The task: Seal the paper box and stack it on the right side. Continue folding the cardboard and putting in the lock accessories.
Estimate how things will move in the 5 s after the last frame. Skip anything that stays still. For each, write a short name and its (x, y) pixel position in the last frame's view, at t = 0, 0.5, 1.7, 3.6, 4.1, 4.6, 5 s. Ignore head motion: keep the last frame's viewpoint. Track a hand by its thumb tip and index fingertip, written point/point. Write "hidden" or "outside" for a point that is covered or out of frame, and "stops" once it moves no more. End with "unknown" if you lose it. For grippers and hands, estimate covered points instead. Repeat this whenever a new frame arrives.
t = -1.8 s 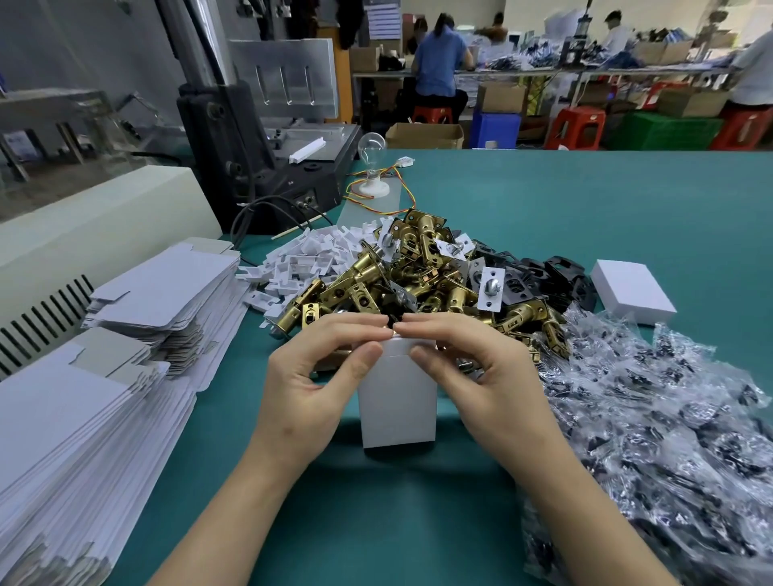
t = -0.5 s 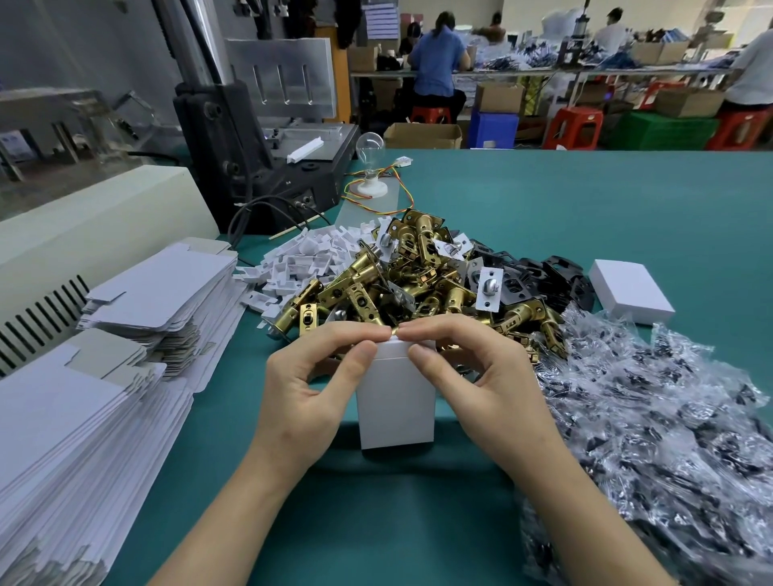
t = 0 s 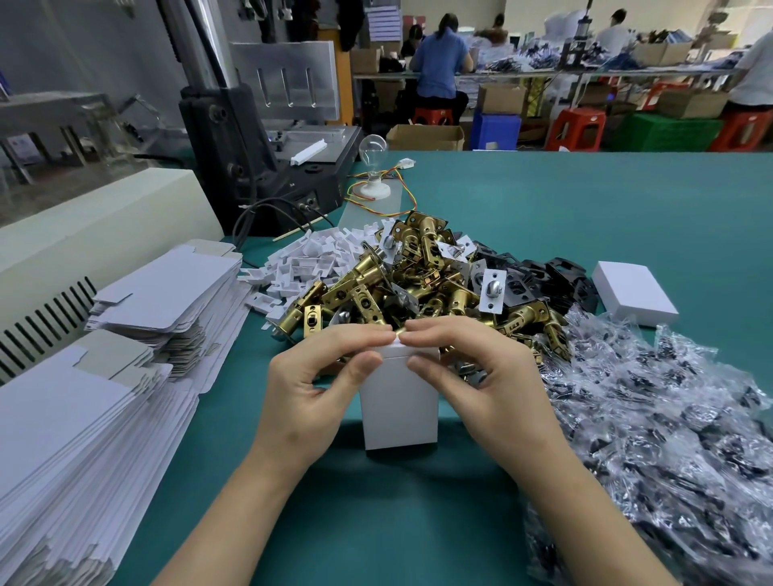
white paper box: (400, 398) (400, 396) (632, 277) (642, 276) stops
white paper box: (167, 286) (167, 286) (167, 286) (146, 291) (146, 293) (254, 182) (389, 379)
left hand: (373, 341)/(384, 327) (381, 363)/(394, 341) (350, 323)/(372, 329) unknown
right hand: (415, 358)/(407, 337) (415, 357)/(405, 346) (618, 295)/(661, 278) (214, 304)/(180, 299) (229, 297)/(187, 298) (313, 160)/(325, 160) (437, 308)/(444, 294)

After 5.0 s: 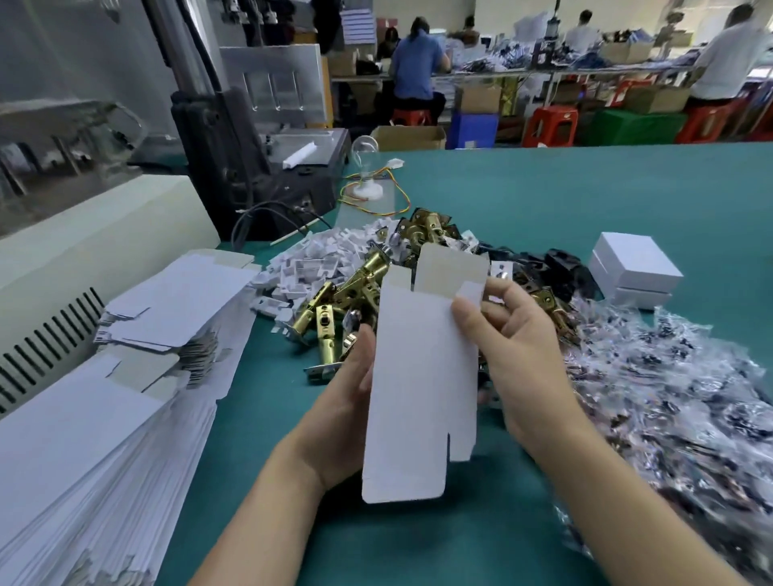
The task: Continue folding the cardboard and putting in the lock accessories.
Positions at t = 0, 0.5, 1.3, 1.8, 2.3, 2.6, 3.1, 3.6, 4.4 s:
white paper box: (423, 369) (418, 367) (420, 361) (424, 360) (425, 352) (429, 346) (435, 361) (442, 402) (451, 429)
left hand: (383, 327)/(421, 355) (397, 412)/(441, 379) (416, 341)/(410, 324) (395, 327)/(412, 318) (402, 350)/(400, 328) (412, 346)/(360, 273) (399, 341)/(380, 281) (393, 334)/(393, 336) (397, 343)/(408, 343)
right hand: (458, 299)/(463, 285) (422, 347)/(427, 298) (432, 332)/(431, 304) (442, 331)/(440, 307) (439, 335)/(437, 311) (439, 334)/(454, 273) (436, 331)/(449, 273) (441, 328)/(428, 332) (423, 347)/(423, 334)

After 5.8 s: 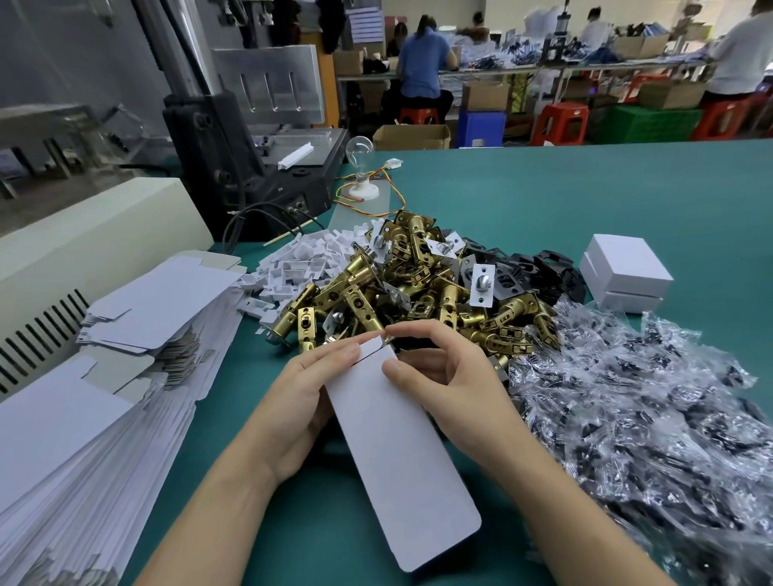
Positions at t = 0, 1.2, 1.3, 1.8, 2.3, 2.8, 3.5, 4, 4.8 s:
white paper box: (396, 441) (369, 408) (347, 401) (368, 344) (405, 387) (411, 387) (413, 382) (400, 376) (406, 381)
brass door latch: hidden hidden hidden hidden hidden (397, 243) (371, 165) (413, 300) (413, 345)
left hand: (367, 345)/(382, 330) (343, 332)/(365, 365) (339, 331)/(356, 364) (353, 346)/(361, 330) (402, 407)/(402, 380) (400, 404)/(405, 383) (402, 400)/(406, 379) (390, 385)/(397, 358) (396, 391)/(404, 365)
right hand: (387, 364)/(386, 331) (409, 360)/(382, 322) (387, 380)/(364, 331) (385, 357)/(389, 340) (466, 303)/(448, 308) (386, 251)/(400, 232) (401, 130)/(398, 127) (446, 256)/(439, 249) (406, 329)/(405, 309)

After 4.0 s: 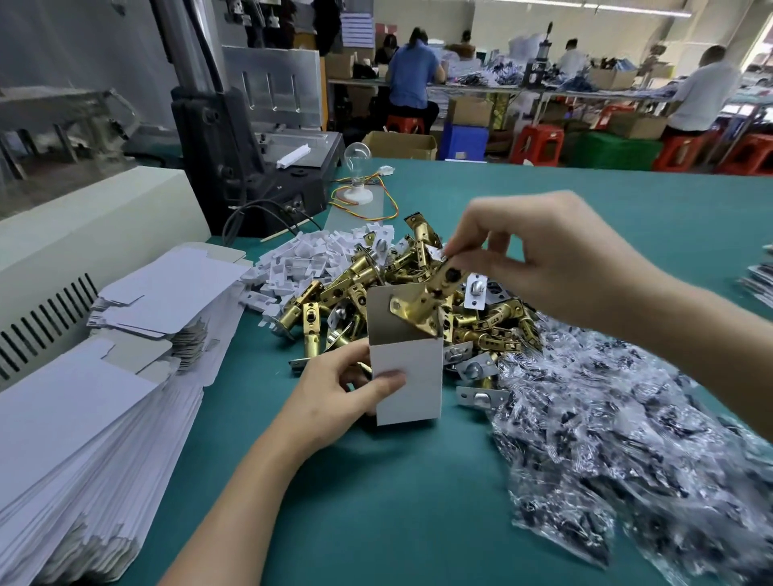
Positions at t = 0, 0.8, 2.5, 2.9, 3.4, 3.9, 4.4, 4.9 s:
white paper box: (407, 366) (412, 372) hidden (416, 371) (414, 363) (428, 363) (428, 368) (422, 366)
brass door latch: (429, 297) (424, 338) hidden hidden hidden hidden hidden hidden
white plastic insert: hidden hidden hidden (309, 201) (499, 256) (496, 304) (477, 334) (440, 346)
right hand: (460, 261)/(453, 254) (418, 324)/(417, 306) unknown

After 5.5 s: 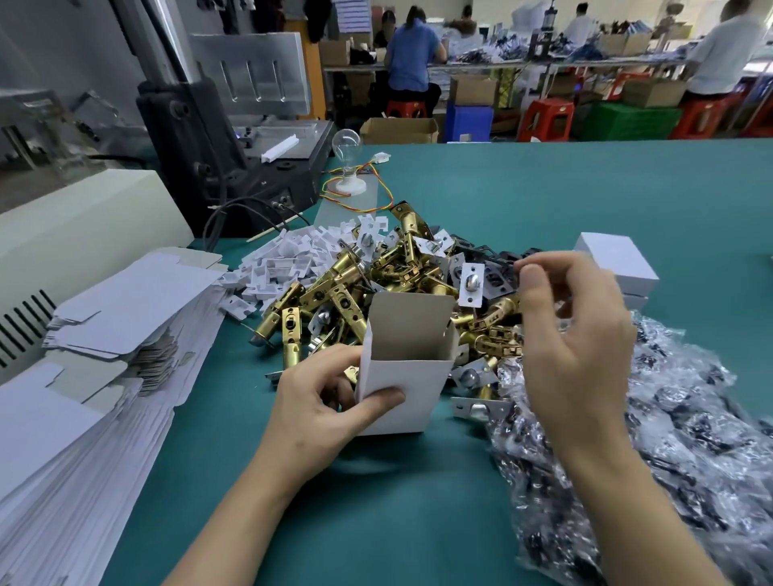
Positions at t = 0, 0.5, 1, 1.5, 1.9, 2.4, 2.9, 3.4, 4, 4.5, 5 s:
white paper box: (406, 375) (405, 376) (406, 374) (403, 380) (399, 381) (383, 369) (387, 364) (386, 365) (386, 364) (386, 376) (384, 363)
black strike plate: hidden (491, 272) (491, 265) (495, 196) (402, 339) hidden hidden hidden hidden hidden hidden
small plastic bag of screws: hidden hidden hidden hidden hidden hidden hidden (523, 374) (555, 283) (369, 320) (380, 324)
left hand: (397, 390)/(395, 362) (396, 391)/(394, 360) (396, 390)/(393, 357) (398, 400)/(392, 361) (398, 390)/(390, 371) (377, 364)/(382, 343) (377, 365)/(380, 339) (377, 369)/(380, 340) (378, 367)/(380, 340) (381, 373)/(381, 348) (375, 358)/(345, 301)
right hand: (526, 267)/(515, 271) (485, 291)/(482, 257) (481, 283)/(484, 265) (506, 190)/(515, 173) (415, 329)/(407, 320) (383, 318)/(361, 328) (498, 364)/(507, 362) (509, 384)/(525, 370) (547, 260)/(547, 229) (371, 323)/(363, 313) (427, 304)/(432, 296)

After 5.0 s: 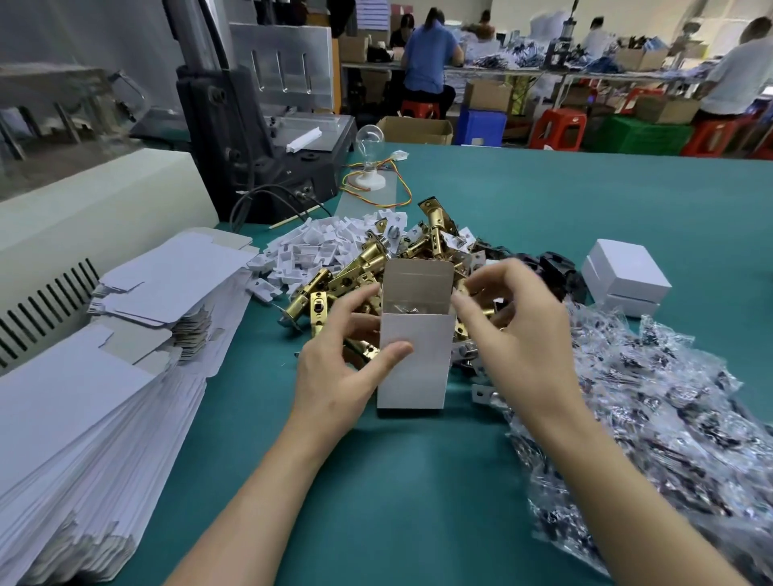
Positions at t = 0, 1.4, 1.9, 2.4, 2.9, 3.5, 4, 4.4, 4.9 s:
white paper box: (415, 346) (419, 367) (418, 370) (419, 370) (418, 370) (419, 370) (418, 369) (417, 365) (452, 299)
left hand: (408, 341)/(380, 286) (391, 330)/(397, 327) (393, 330)/(407, 323) (401, 349)/(408, 332) (399, 344)/(403, 322) (405, 347)/(414, 329) (398, 343)/(410, 307) (397, 352)/(405, 310) (345, 309)/(354, 274)
right hand: (459, 293)/(465, 286) (433, 330)/(432, 320) (433, 335)/(423, 323) (441, 346)/(426, 322) (443, 348)/(444, 328) (444, 347)/(446, 341) (443, 344)/(448, 343) (435, 350)/(440, 329) (440, 344)/(479, 249)

